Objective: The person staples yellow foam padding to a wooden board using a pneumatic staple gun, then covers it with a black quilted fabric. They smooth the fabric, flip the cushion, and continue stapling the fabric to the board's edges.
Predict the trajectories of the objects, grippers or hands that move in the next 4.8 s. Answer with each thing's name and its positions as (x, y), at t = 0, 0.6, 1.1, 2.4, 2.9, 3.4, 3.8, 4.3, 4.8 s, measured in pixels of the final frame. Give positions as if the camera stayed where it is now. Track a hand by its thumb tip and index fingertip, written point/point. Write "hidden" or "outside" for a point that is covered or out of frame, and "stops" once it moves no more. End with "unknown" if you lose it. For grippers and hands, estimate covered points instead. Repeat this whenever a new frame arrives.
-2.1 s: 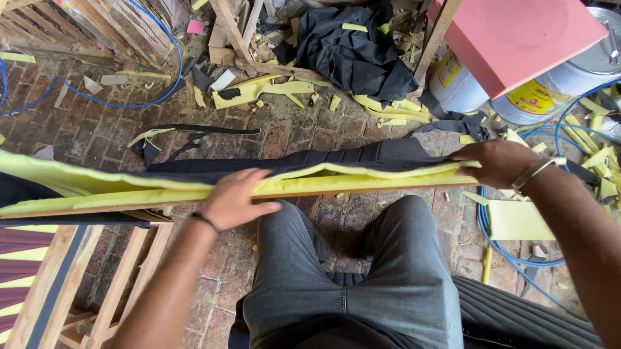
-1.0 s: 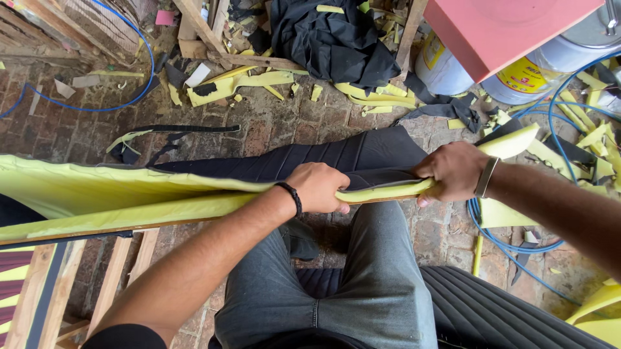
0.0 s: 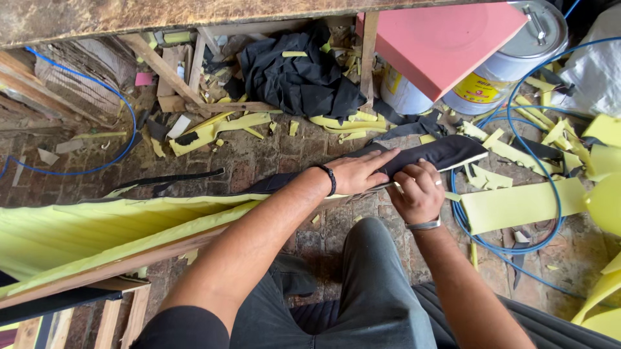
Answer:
foam-padded plywood board: (184, 242) (201, 231) (196, 215) (177, 247) (186, 241) (202, 238) (191, 236) (197, 227) (196, 227)
black quilted fabric with yellow backing: (223, 204) (240, 191) (243, 176) (192, 206) (198, 201) (226, 205) (219, 200) (224, 185) (211, 185)
blue pneumatic staple gun: hidden outside outside (398, 210) (408, 209) (408, 221) (409, 212) (436, 202) (435, 206)
left hand: (386, 179)/(397, 145) (379, 173)/(389, 140) (377, 169)/(389, 136) (363, 176)/(389, 139) (368, 179)/(390, 140) (412, 149)/(421, 149) (411, 167)/(422, 141) (392, 155)/(412, 129) (360, 176)/(368, 136)
right hand: (390, 178)/(395, 173) outside outside (382, 227)/(389, 218) (393, 226)/(398, 218) (391, 241)/(399, 236) (386, 227)/(393, 222) (407, 218)/(413, 216) (402, 211)/(411, 196)

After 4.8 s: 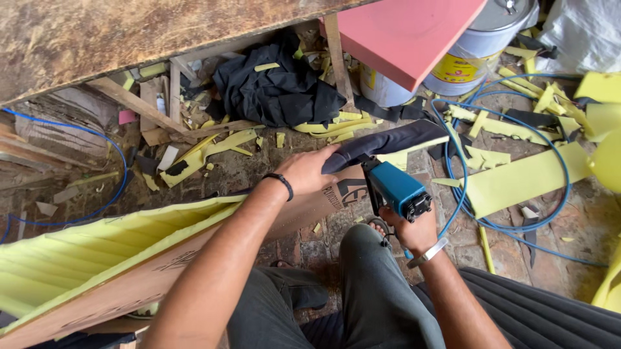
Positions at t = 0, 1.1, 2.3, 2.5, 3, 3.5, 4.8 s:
foam-padded plywood board: (180, 260) (231, 215) (269, 215) (320, 207) (351, 204) (394, 199) (377, 201)
black quilted fabric with yellow backing: (189, 215) (148, 218) (255, 197) (300, 185) (315, 187) (337, 182) (325, 189)
blue pneumatic staple gun: (398, 190) outside (143, 54) stops
left hand: (335, 178)/(335, 138) (235, 202)/(216, 188) (223, 213)/(221, 224) (268, 208)/(263, 219) (225, 234)/(224, 226) (237, 216)/(237, 208) (258, 268)/(250, 251)
right hand: (381, 204)/(388, 187) (356, 36)/outside (339, 175)/(354, 154) (385, 170)/(393, 141) (442, 175)/(449, 138) (428, 209)/(426, 141) (280, 254)/(274, 249)

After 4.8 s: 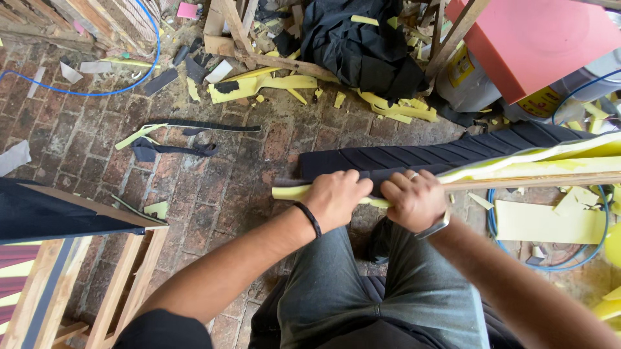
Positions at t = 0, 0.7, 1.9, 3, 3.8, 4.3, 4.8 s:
foam-padded plywood board: (543, 178) (552, 153) (531, 126) (499, 156) (525, 149) (530, 144) (492, 146)
black quilted fabric with yellow backing: (475, 153) (522, 117) (514, 71) (481, 106) (503, 106) (503, 105) (459, 105)
blue pneumatic staple gun: outside outside (441, 145) (357, 193) outside outside outside
left hand: (358, 210)/(355, 192) (367, 169)/(377, 138) (355, 134)/(369, 104) (335, 166)/(369, 126) (401, 169)/(387, 137) (396, 152)/(398, 130) (332, 138)/(332, 116)
right hand: (392, 202)/(393, 196) (392, 174)/(392, 168) (418, 175)/(422, 145) (359, 207)/(364, 194) (530, 41)/outside (512, 38)/outside (470, 132)/(484, 104)

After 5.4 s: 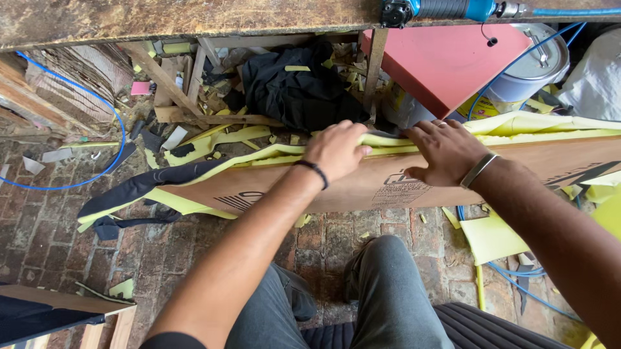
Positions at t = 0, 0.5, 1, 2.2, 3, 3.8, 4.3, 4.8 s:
foam-padded plywood board: (388, 179) (393, 237) (407, 257) (389, 184) (407, 165) (424, 179) (417, 179) (377, 182)
black quilted fabric with yellow backing: (383, 139) (390, 179) (399, 206) (391, 150) (416, 139) (414, 154) (414, 155) (379, 159)
blue pneumatic staple gun: (432, 10) (432, 10) (432, 10) (432, 10) outside (423, 173) (427, 184) (483, 246)
left hand: (365, 150)/(358, 136) (378, 194)/(362, 192) (391, 244)/(388, 238) (400, 138)/(392, 143) (398, 160)/(410, 137) (391, 173)/(409, 145) (380, 171)/(397, 152) (312, 183)/(328, 166)
right hand: (400, 174)/(406, 129) (414, 239)/(407, 193) (422, 287)/(430, 237) (412, 161)/(410, 160) (421, 81)/(450, 29) (405, 218)/(411, 199) (407, 226)/(418, 209) (456, 282)/(467, 269)

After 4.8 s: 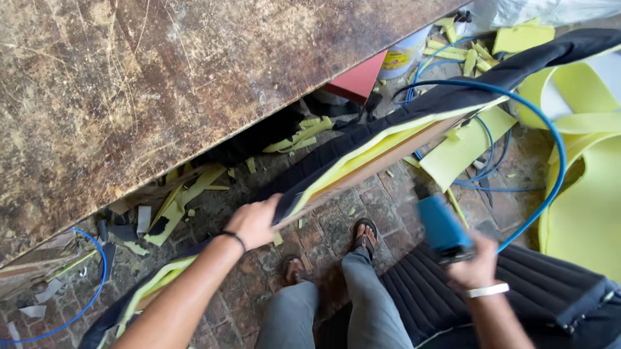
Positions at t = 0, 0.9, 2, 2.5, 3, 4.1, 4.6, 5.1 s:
foam-padded plywood board: (330, 189) (261, 249) (220, 271) (260, 240) (304, 234) (307, 226) (296, 246) (292, 251)
black quilted fabric with yellow backing: (320, 167) (267, 213) (238, 220) (260, 204) (301, 197) (303, 198) (298, 197) (244, 236)
blue pneumatic staple gun: (442, 228) (391, 318) (262, 245) (259, 239) (283, 246) (297, 245) (300, 235) (300, 246)
black quilted upholstered chair: (534, 296) (534, 296) (534, 296) (475, 314) outside (475, 346) outside outside
left hand: (273, 228)/(279, 200) (227, 255)/(233, 234) (269, 233)/(257, 215) (269, 241)/(260, 220) (274, 249)/(268, 222) (290, 247)/(282, 221) (297, 224)/(291, 200) (300, 233)/(294, 208)
right hand: (441, 245)/(445, 227) (371, 314)/(381, 311) (282, 263)/(263, 240) (545, 278)/(543, 279) outside/(615, 310) outside unknown

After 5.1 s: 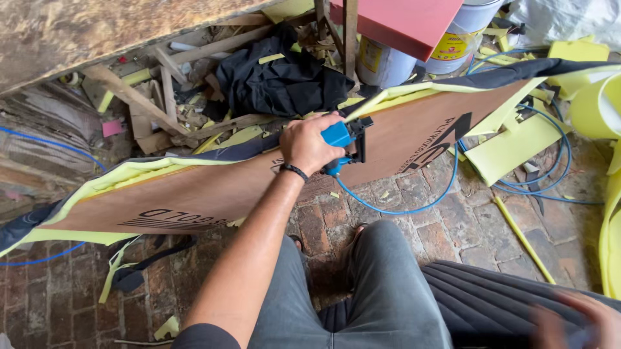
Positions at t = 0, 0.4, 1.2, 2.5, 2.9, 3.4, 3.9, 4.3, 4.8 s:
foam-padded plywood board: (325, 170) (274, 180) (278, 204) (292, 202) (289, 205) (288, 210) (297, 212) (303, 208) (306, 208)
black quilted fabric with yellow backing: (281, 141) (255, 158) (243, 178) (248, 191) (261, 191) (263, 197) (248, 205) (254, 203) (256, 200)
blue pneumatic staple gun: (344, 139) (335, 151) (412, 134) outside outside outside hidden hidden hidden
left hand: (338, 151)/(338, 120) (336, 162)/(333, 125) (228, 200)/(230, 180) (237, 213)/(232, 187) (252, 214)/(245, 190) (250, 220)/(249, 200) (312, 168)/(304, 172) (316, 177)/(308, 172) (330, 190)/(319, 183)
right hand: (485, 294)/(510, 282) (319, 177)/(339, 166) (390, 178)/(429, 138) outside (604, 339)/outside (444, 264)/(468, 213) (333, 200)/(334, 156) (332, 195)/(330, 163) (324, 197)/(332, 181)

